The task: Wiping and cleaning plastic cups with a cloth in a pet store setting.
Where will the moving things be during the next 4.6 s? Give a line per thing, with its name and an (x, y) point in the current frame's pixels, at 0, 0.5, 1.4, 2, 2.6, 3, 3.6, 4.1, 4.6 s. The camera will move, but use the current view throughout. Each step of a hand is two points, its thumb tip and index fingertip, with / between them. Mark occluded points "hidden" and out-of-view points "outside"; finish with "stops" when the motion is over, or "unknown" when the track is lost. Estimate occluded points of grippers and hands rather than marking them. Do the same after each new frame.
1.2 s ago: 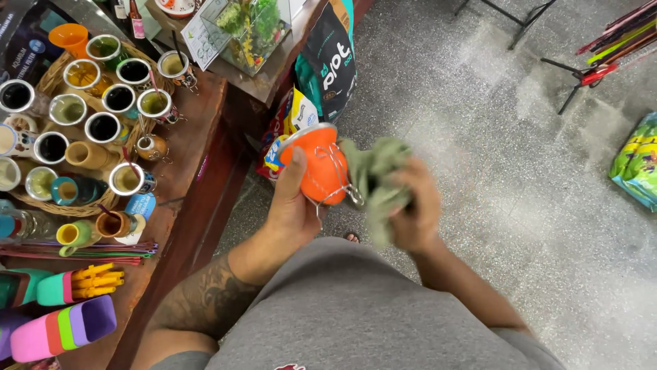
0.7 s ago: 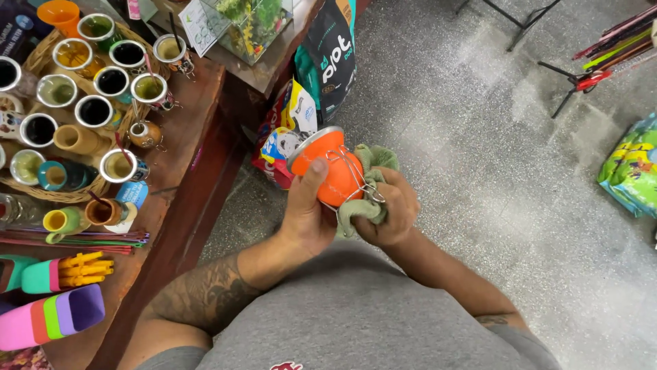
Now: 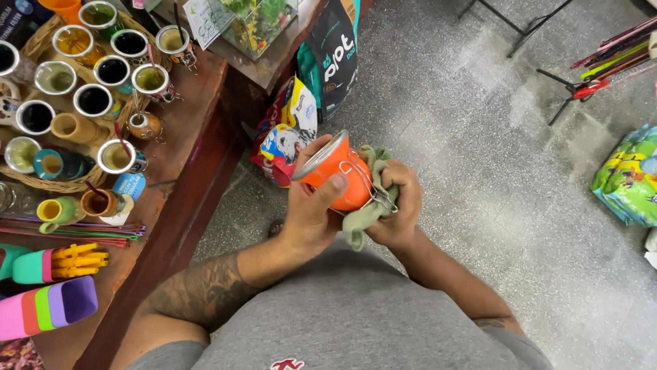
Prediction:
orange mate cup with metal rim and wire stand: (336, 174) (322, 175) (360, 197) (336, 198) (323, 230) (296, 215) (234, 199) (252, 168) (91, 110)
green cloth: (372, 195) (401, 199) (399, 197) (379, 227) (371, 207) (330, 169) (256, 177) (267, 127) (259, 124)
left hand: (340, 176)/(328, 142) (308, 167)/(342, 148) (353, 212)/(360, 153) (330, 220)/(350, 155) (338, 260)/(345, 191) (305, 229)/(295, 170) (238, 221)/(237, 155) (260, 191)/(244, 123) (134, 118)/(58, 78)
right hand: (348, 202)/(380, 192) (384, 190)/(398, 183) (380, 196)/(404, 188) (367, 215)/(376, 205) (356, 178)/(344, 183) (332, 158)/(323, 171) (242, 185)/(236, 178) (249, 149)/(257, 136) (246, 105)/(249, 100)

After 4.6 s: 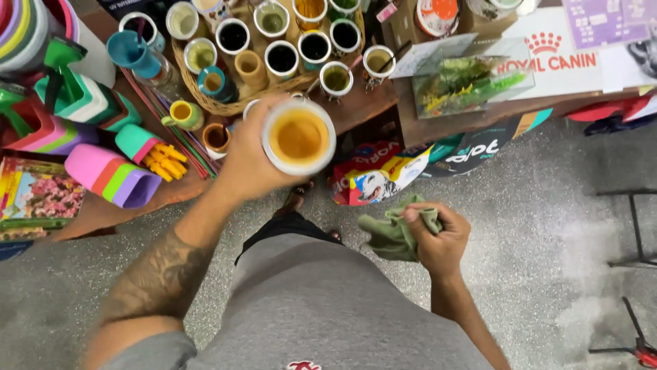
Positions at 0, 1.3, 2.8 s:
orange mate cup with metal rim and wire stand: (298, 138) outside outside
green cloth: (398, 232) (367, 153) (376, 162)
left hand: (321, 168)/(299, 98) outside (268, 6)/outside
right hand: (403, 209)/(408, 205) (368, 145)/(371, 143) (376, 154)/(378, 150)

